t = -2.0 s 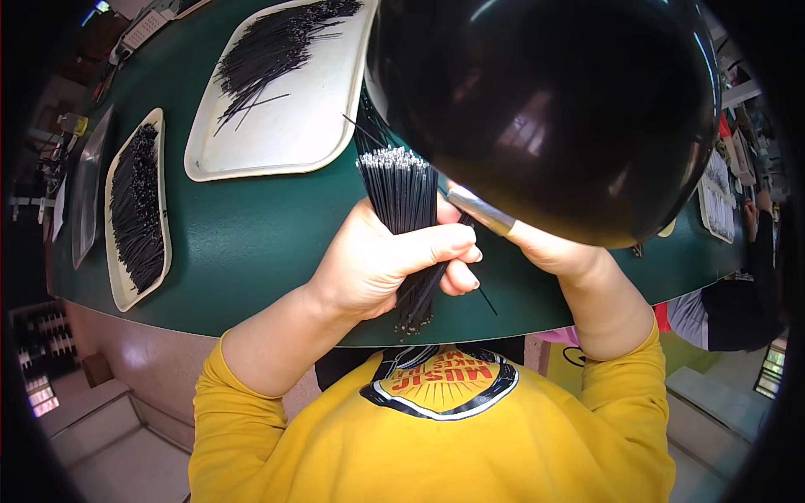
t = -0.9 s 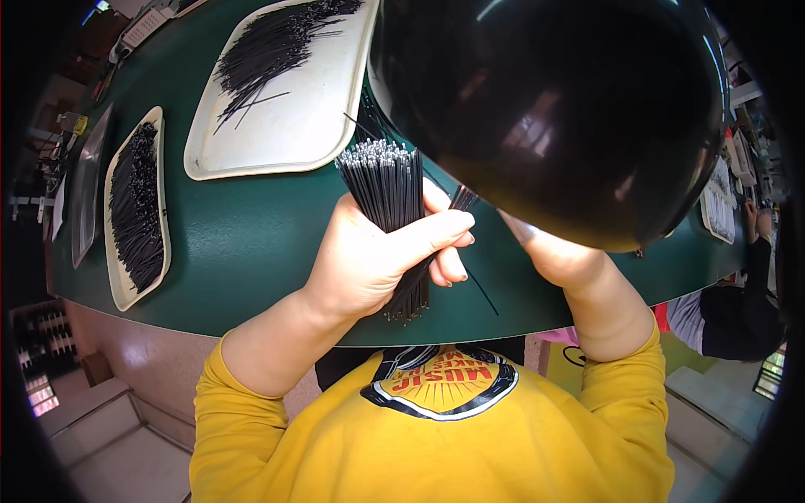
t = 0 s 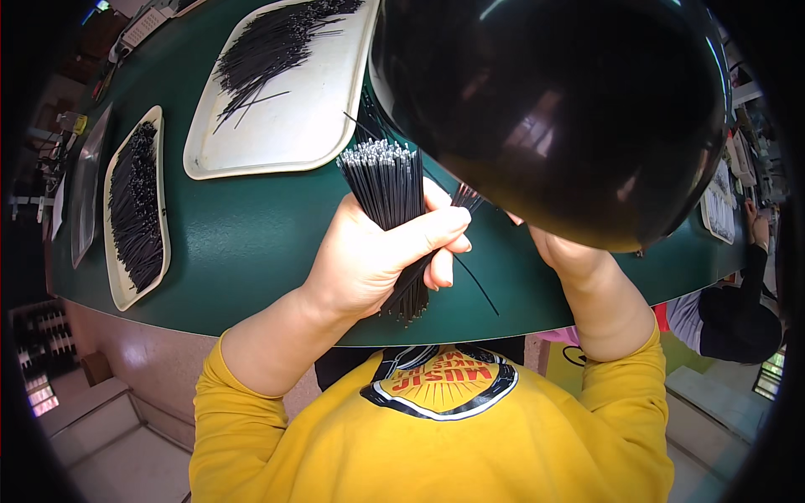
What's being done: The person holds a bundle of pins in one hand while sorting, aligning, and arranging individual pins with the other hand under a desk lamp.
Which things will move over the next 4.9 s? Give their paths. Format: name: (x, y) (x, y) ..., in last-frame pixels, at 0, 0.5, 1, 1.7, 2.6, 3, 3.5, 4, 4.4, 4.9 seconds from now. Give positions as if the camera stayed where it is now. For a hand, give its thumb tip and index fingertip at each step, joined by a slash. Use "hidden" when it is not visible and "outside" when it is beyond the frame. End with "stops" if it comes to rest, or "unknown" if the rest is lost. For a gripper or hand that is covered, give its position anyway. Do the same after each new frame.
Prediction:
large bundle of black metal-tipped pins: (395, 221) (394, 222) (403, 231) (389, 226) (407, 231) (397, 230) (404, 237) (397, 234) (418, 246) (454, 290)
small bundle of black metal-tipped pins: hidden hidden hidden (501, 232) hidden hidden (510, 214) (514, 206) (517, 199) (520, 191)
left hand: (461, 218)/(455, 225) (461, 215)/(453, 226) (448, 223)/(456, 227) (445, 221)/(443, 229) (463, 223)/(471, 227) (447, 225)/(453, 235) (457, 222)/(479, 225) (445, 219)/(464, 225) (469, 253)/(456, 261) (483, 294)/(486, 290)
right hand: (508, 200)/(506, 180) (512, 206)/(503, 188) (477, 230)/(472, 199) (501, 204)/(500, 168) (472, 233)/(468, 203) (494, 211)/(484, 190) (510, 169)/(483, 187) (471, 224)/(470, 201) (554, 119)/(547, 106) (517, 167)/(498, 153)

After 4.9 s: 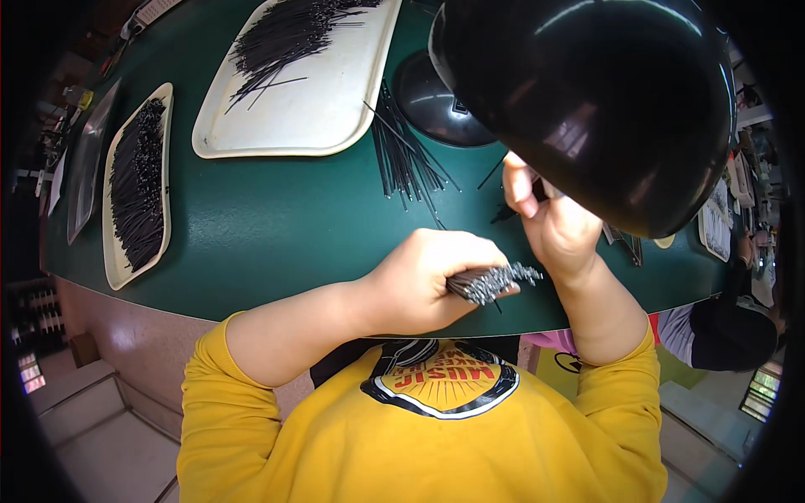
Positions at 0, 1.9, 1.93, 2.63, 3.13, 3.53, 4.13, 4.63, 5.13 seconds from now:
large bundle of black metal-tipped pins: (470, 283) (408, 206) (408, 205) (424, 217) (417, 212) (413, 211) (422, 219) (393, 215) (385, 204)
small bundle of black metal-tipped pins: (538, 190) hidden hidden hidden hidden hidden (528, 220) (515, 217) (510, 212)
left hand: (498, 288)/(502, 284) (466, 203)/(460, 221) (465, 203)/(459, 220) (468, 214)/(475, 223) (472, 217)/(472, 222) (467, 208)/(472, 219) (473, 211)/(492, 224) (461, 210)/(477, 191) (457, 210)/(477, 202)
right hand: (537, 166)/(518, 152) (512, 194)/(513, 177) (513, 194)/(513, 177) (509, 214)/(504, 180) (518, 193)/(519, 178) (525, 186)/(510, 169) (525, 179)/(510, 192) (509, 204)/(459, 258) (510, 204)/(446, 256)

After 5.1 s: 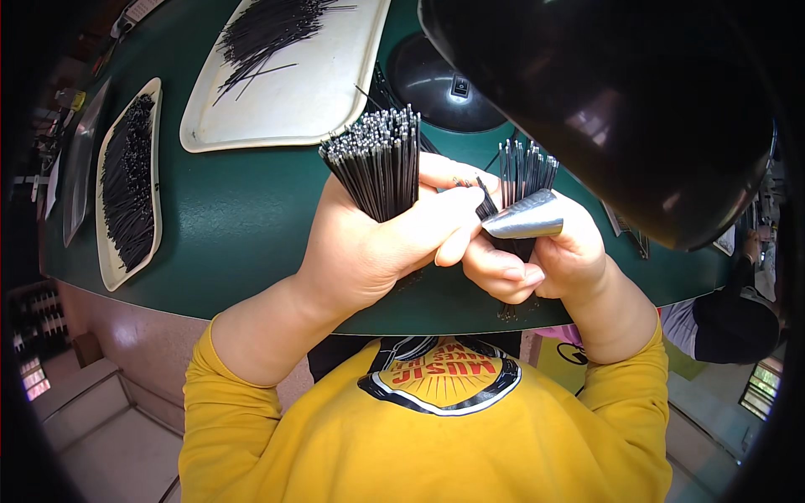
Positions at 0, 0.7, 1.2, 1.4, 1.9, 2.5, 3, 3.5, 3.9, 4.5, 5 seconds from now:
large bundle of black metal-tipped pins: (385, 195) (378, 190) (381, 191) (382, 192) (414, 201) (421, 208) (411, 200) (425, 211) (418, 208) stops
small bundle of black metal-tipped pins: (522, 204) (514, 202) (516, 203) (524, 200) (547, 182) (554, 186) (552, 188) stops
left hand: (465, 201)/(486, 192) (463, 191)/(471, 186) (469, 199)/(472, 200) (462, 191)/(470, 195) (461, 185)/(489, 195) (487, 207)/(489, 218) (478, 201)/(475, 207) (491, 222)/(488, 228) (484, 211)/(481, 221) (476, 206)/(479, 213) (478, 209)/(483, 211)
right hand: (522, 194)/(452, 251) (508, 182)/(443, 244) (502, 193)/(449, 248) (504, 201)/(463, 231) (540, 151)/(508, 146) (505, 191)/(498, 171) (556, 157)/(511, 132) (523, 186)/(521, 181) (537, 175)/(526, 185) (525, 189)/(521, 180) (535, 177)/(527, 177)

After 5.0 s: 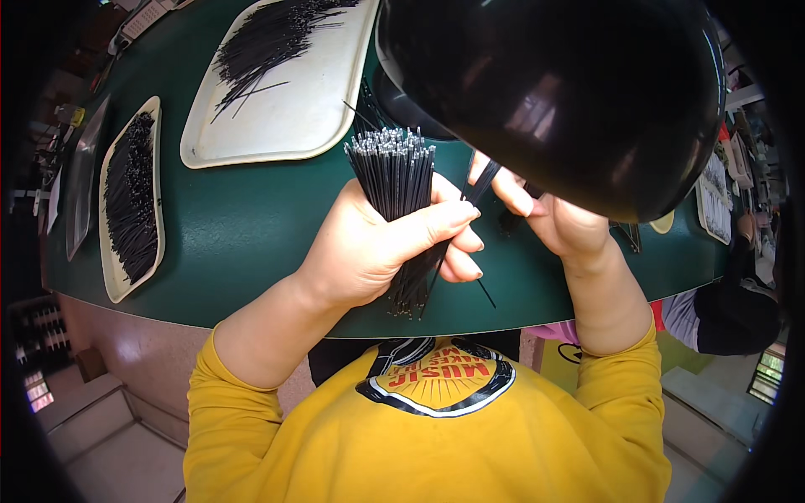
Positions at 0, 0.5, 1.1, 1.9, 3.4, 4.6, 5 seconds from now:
large bundle of black metal-tipped pins: (400, 211) (466, 288) (398, 197) (402, 200) (405, 206) (390, 195) (402, 206)
small bundle of black metal-tipped pins: (531, 191) (520, 182) hidden hidden (520, 214) hidden hidden
left hand: (460, 211)/(467, 213) (483, 285)/(485, 274) (460, 200)/(452, 217) (457, 197)/(453, 219) (449, 201)/(454, 214) (453, 192)/(444, 215) (449, 201)/(451, 215)
right hand: (517, 177)/(509, 178) (483, 174)/(463, 163) (502, 183)/(501, 159) (505, 189)/(508, 168) (522, 154)/(500, 159) (481, 206)/(477, 172) (487, 206)/(482, 169)

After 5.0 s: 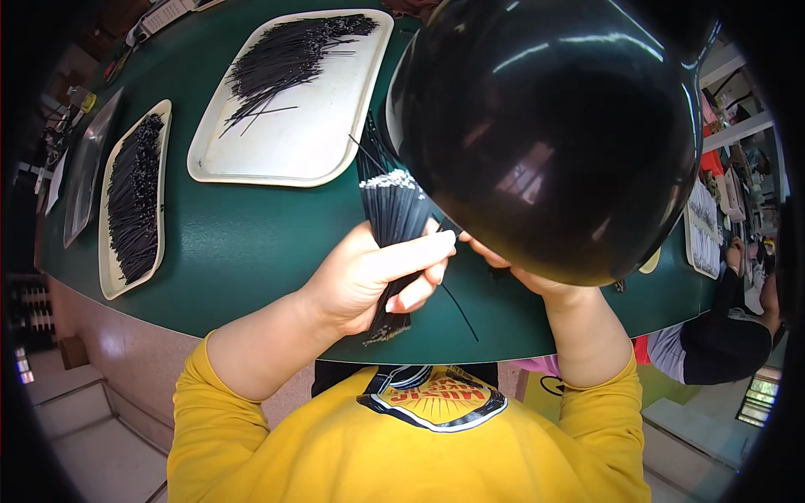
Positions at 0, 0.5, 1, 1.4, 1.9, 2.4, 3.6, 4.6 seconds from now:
large bundle of black metal-tipped pins: (396, 243) (398, 245) (399, 246) (403, 249) (395, 244) (411, 258) (394, 241) (396, 242)
left hand: (440, 240)/(441, 253) (449, 251)/(446, 264) (445, 249)/(447, 261) (448, 251)/(454, 258) (449, 244)/(448, 259) (461, 259)/(475, 269) (445, 238)/(446, 255) (448, 242)/(445, 257)
right hand: (476, 246)/(473, 211) (490, 233)/(489, 211) (504, 232)/(500, 203) (475, 249)/(464, 223) (499, 229)/(468, 219) (460, 261)/(456, 241) (507, 216)/(485, 198) (486, 232)/(481, 210)

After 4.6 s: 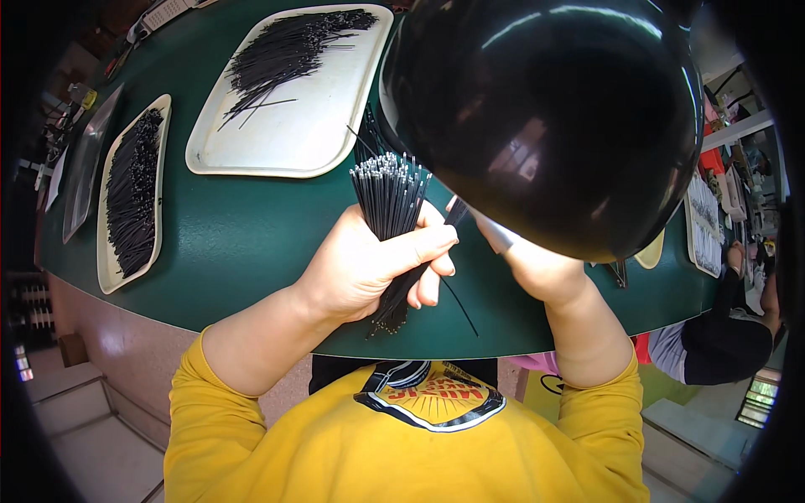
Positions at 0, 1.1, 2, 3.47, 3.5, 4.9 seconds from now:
large bundle of black metal-tipped pins: (392, 231) (383, 229) (383, 229) (389, 233) (391, 234) (405, 255)
left hand: (445, 232)/(443, 247) (442, 226)/(436, 250) (441, 228)/(436, 251) (443, 232)/(440, 247) (443, 232)/(441, 247) (450, 272)/(448, 283)
right hand: (485, 223)/(480, 201) (484, 228)/(482, 204) (473, 233)/(485, 208) (492, 218)/(491, 199) (490, 221)/(490, 202) (604, 152)/(615, 134)

